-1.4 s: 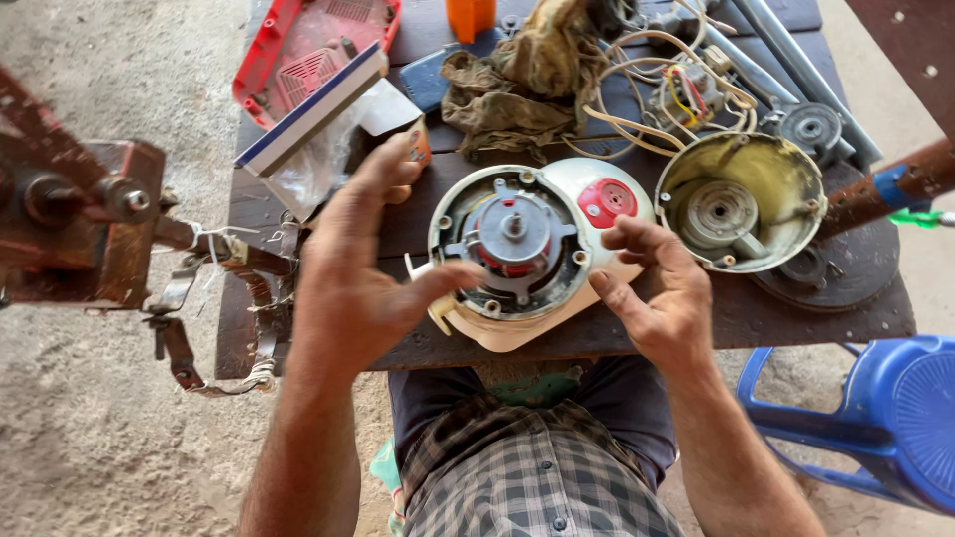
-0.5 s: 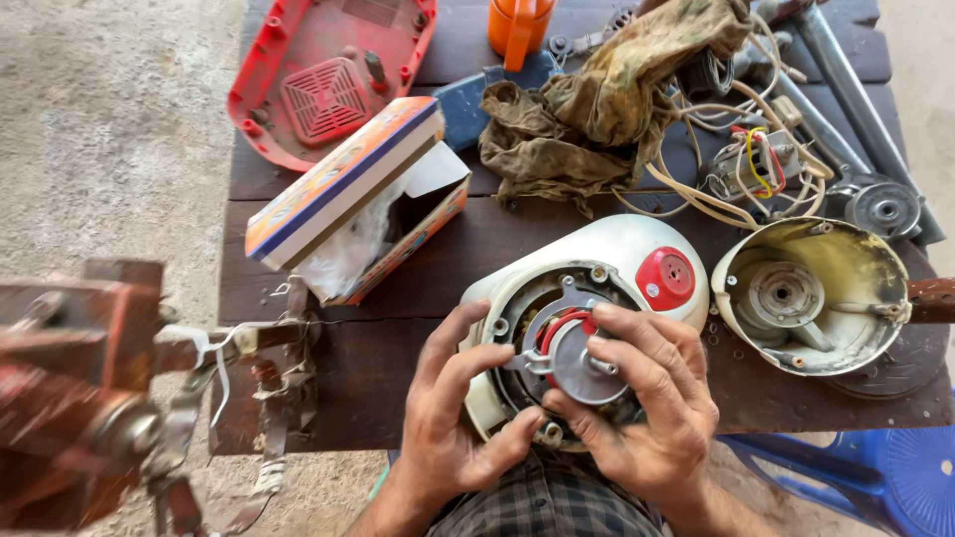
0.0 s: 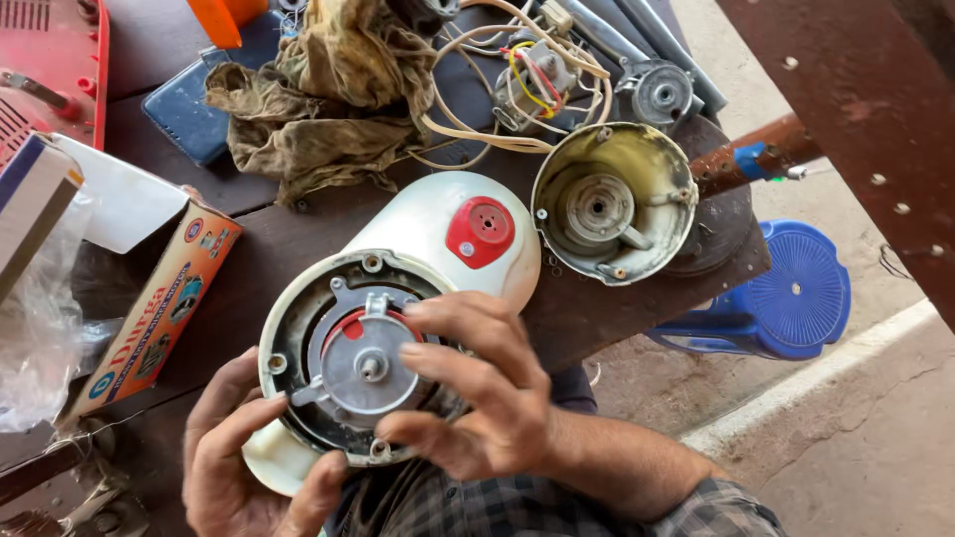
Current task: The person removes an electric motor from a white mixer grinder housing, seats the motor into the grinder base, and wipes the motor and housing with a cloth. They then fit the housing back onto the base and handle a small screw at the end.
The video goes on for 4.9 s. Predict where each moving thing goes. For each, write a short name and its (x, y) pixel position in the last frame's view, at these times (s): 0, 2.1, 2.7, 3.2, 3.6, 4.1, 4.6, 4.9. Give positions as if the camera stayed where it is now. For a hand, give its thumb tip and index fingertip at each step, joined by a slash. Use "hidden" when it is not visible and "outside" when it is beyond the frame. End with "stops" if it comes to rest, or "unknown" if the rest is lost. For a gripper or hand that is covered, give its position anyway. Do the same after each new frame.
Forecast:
white mixer grinder base with red dial: (400, 321) (259, 435) (339, 335) (337, 362) (326, 361) (323, 354) (427, 345) (429, 346)
white cup-shaped motor housing: (613, 203) (613, 203) (601, 170) (620, 108) (510, 45) outside (589, 58) (589, 99)
left hand: (337, 451)/(280, 397) outside (285, 499)/(161, 420) (154, 433)/(187, 380) (245, 508)/(121, 418) (245, 520)/(121, 410) (302, 524)/(228, 367) (211, 303)/(220, 237)
right hand: (394, 434)/(424, 355) (491, 352)/(525, 313) (580, 249)/(596, 228) (619, 197)/(642, 166) (541, 114)/(557, 87) (562, 36)/outside (597, 152)/(617, 132) (604, 186)/(623, 179)

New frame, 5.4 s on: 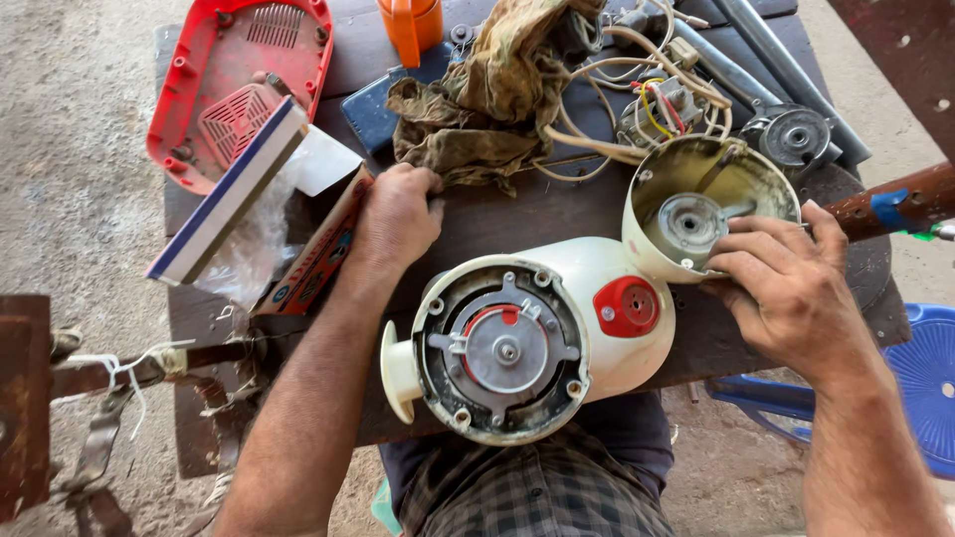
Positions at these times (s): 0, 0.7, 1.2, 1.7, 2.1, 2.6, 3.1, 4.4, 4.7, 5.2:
electric motor with silver cap: (506, 348) (506, 348) (519, 348) (512, 350) (507, 357) (510, 360) (513, 359) (538, 346) (541, 348) (552, 416)
small black rubber bush: (433, 195) (570, 334) (559, 307) (533, 278) (531, 269) hidden hidden hidden hidden hidden
left hand: (443, 200)/(437, 187) (573, 367)/(532, 272) (592, 427)/(520, 322) (566, 372)/(517, 319) (559, 371)/(513, 318) (560, 370)/(511, 317) (559, 367)/(510, 311) (569, 359)/(530, 298) (571, 362)/(529, 301) (504, 525)/(413, 322)
right hand: (715, 292)/(714, 266) (564, 357)/(591, 324) (565, 317)/(562, 289) (545, 296)/(531, 273) (545, 286)/(530, 260) (540, 295)/(520, 272) (539, 295)/(522, 266) (600, 280)/(591, 241) (621, 277)/(616, 253) (635, 370)/(638, 326)

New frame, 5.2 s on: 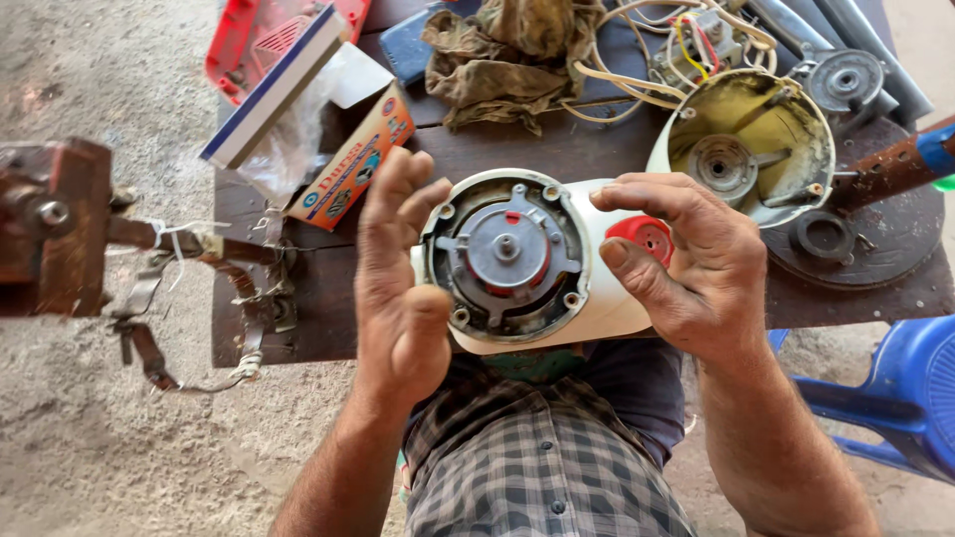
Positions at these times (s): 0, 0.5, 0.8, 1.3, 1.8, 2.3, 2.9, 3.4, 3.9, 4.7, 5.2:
white mixer grinder base with red dial: (540, 265) (521, 267) (516, 271) (509, 277) (503, 278) (506, 273) (501, 239) (508, 229) (493, 236) (521, 241) (520, 240)
electric motor with silver cap: (506, 251) (454, 261) (436, 277) (463, 272) (460, 275) (454, 273) (454, 200) (470, 168) (466, 183) (472, 194) (471, 202)
left hand: (440, 312)/(394, 166) (461, 356)/(370, 218) (463, 360)/(380, 222) (446, 378)/(364, 258) (431, 363)/(343, 262) (456, 347)/(376, 251) (431, 275)/(397, 216) (431, 253)/(400, 201) (458, 292)/(383, 220) (494, 303)/(453, 224) (489, 305)/(403, 249)
right hand: (604, 246)/(612, 204) (436, 200)/(420, 177) (438, 241)/(432, 222) (495, 274)/(518, 244) (496, 277)/(516, 242) (469, 263)/(490, 238) (458, 182)/(490, 163) (459, 142)/(500, 128) (455, 161)/(491, 144) (458, 176)/(493, 160) (460, 185)/(489, 166)

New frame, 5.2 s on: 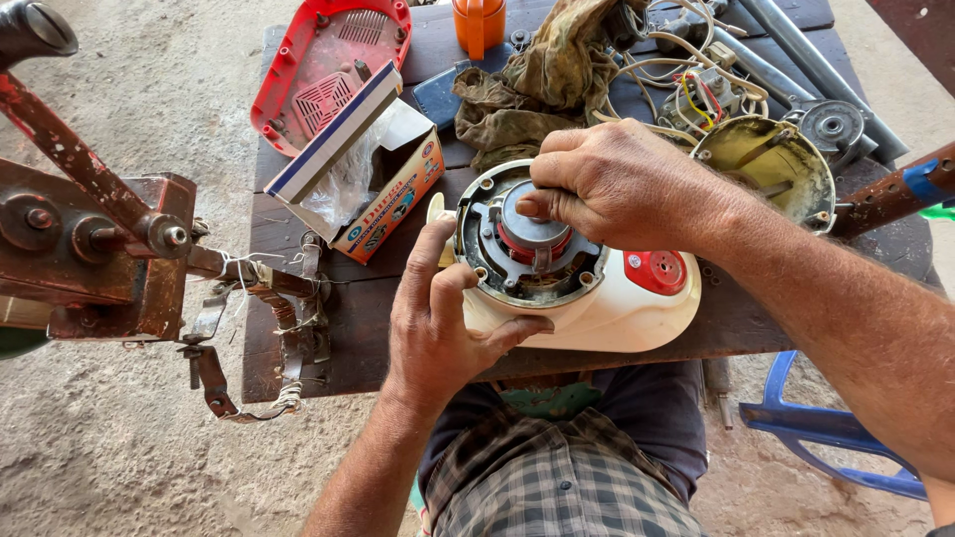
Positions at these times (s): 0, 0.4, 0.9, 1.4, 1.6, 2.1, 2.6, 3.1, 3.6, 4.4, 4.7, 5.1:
electric motor with silver cap: (533, 225) (532, 246) (524, 246) (528, 241) (528, 241) (537, 238) (523, 219) (535, 232) stops
orange oil can: (477, 24) (477, 24) (477, 24) (477, 24) (477, 24) (477, 24) outside outside (695, 308) (624, 370) stops
left hand: (545, 323)/(469, 269) (539, 336)/(470, 291) (505, 334)/(442, 292) (478, 332)/(421, 282) (484, 298)/(447, 245) (529, 234)/(542, 201) (534, 210)/(517, 194) (534, 215)/(528, 200) (495, 209)/(524, 187) (477, 200)/(510, 188) (479, 203)/(509, 189) (484, 204)/(514, 194)
right hand: (524, 209)/(547, 194) (520, 239)/(548, 218) (525, 248)/(547, 222) (655, 143)/(679, 142) (751, 168)/(756, 169) (572, 95)/(575, 70) outside outside (926, 319)/(832, 323) (750, 358)/(714, 365) (746, 360)/(719, 361) (760, 355)/(717, 352)

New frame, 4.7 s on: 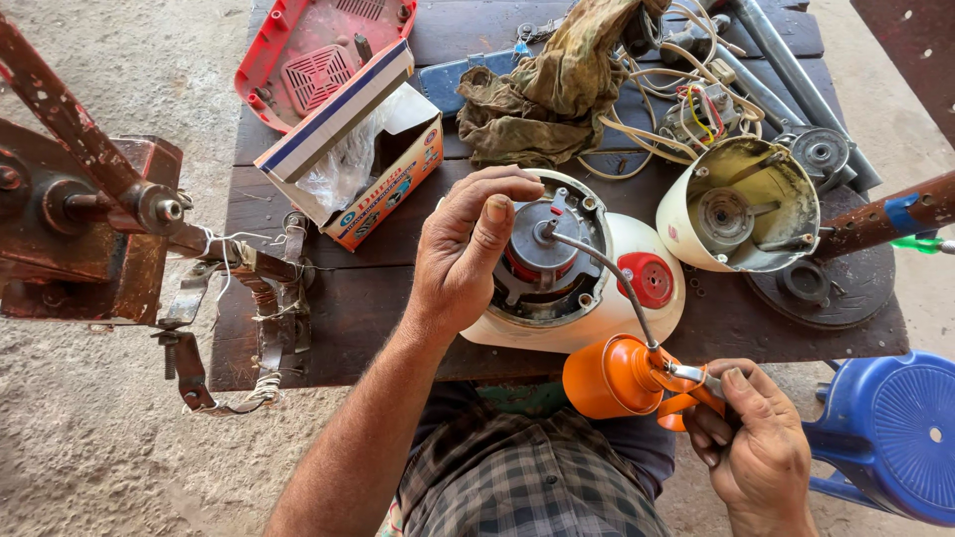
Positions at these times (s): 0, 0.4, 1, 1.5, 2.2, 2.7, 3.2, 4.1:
orange oil can: (618, 377) (614, 376) (614, 372) (613, 372) (615, 373) (616, 374) (675, 347) outside
left hand: (508, 203)/(534, 190) (512, 205)/(538, 195) (527, 213)/(539, 195) (607, 288)/(546, 165) (607, 285)/(497, 120) (607, 287)/(498, 121) (572, 288)/(535, 147) (552, 241)/(561, 217)
right hand: (740, 374)/(713, 373) (755, 370)/(710, 364) (733, 374)/(715, 362) (742, 380)/(722, 371) (736, 380)/(720, 373) (743, 383)/(723, 376) (883, 403)/(805, 378) outside

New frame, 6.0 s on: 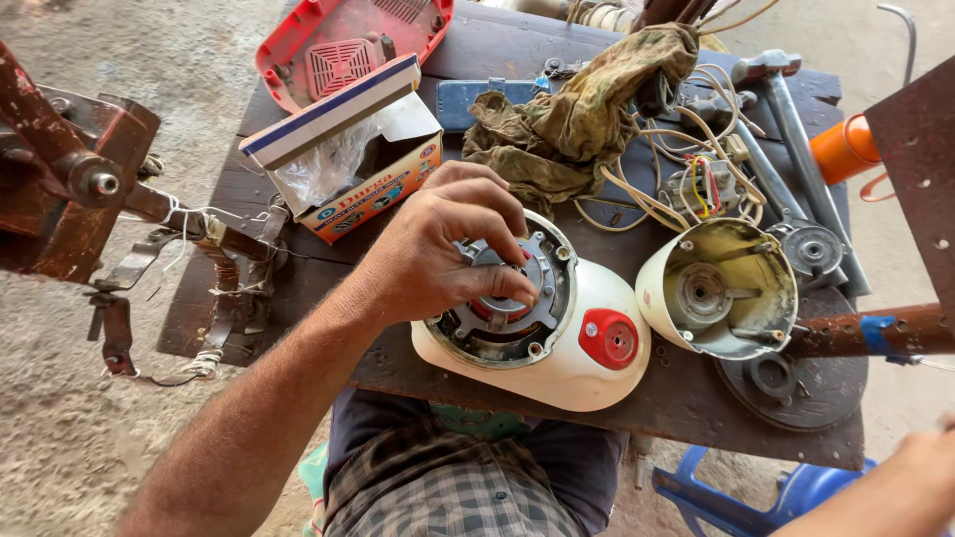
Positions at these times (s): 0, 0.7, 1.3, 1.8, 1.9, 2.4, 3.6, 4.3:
white mixer grinder base with red dial: (534, 316) (534, 316) (534, 316) (507, 320) (506, 322) (508, 320) stops
electric motor with silver cap: (503, 283) (483, 287) stops
dirty olive-brown cloth: (575, 122) (554, 118) (551, 128) (514, 177) (516, 176) (520, 191) (506, 183) (499, 181)
left hand: (527, 298)/(514, 261) (374, 342)/(335, 270) (407, 318)/(385, 256) (469, 357)/(431, 223) (473, 352)/(427, 218) (474, 350)/(397, 202) (470, 347)/(407, 205) (470, 351)/(408, 204)
right hand: (946, 462)/(945, 475) (564, 119)/(589, 67) (647, 88)/(648, 89) (519, 297)/(516, 265) (516, 301)/(514, 269) (562, 310)/(547, 298) (486, 319)/(469, 287) (525, 280)/(526, 264)

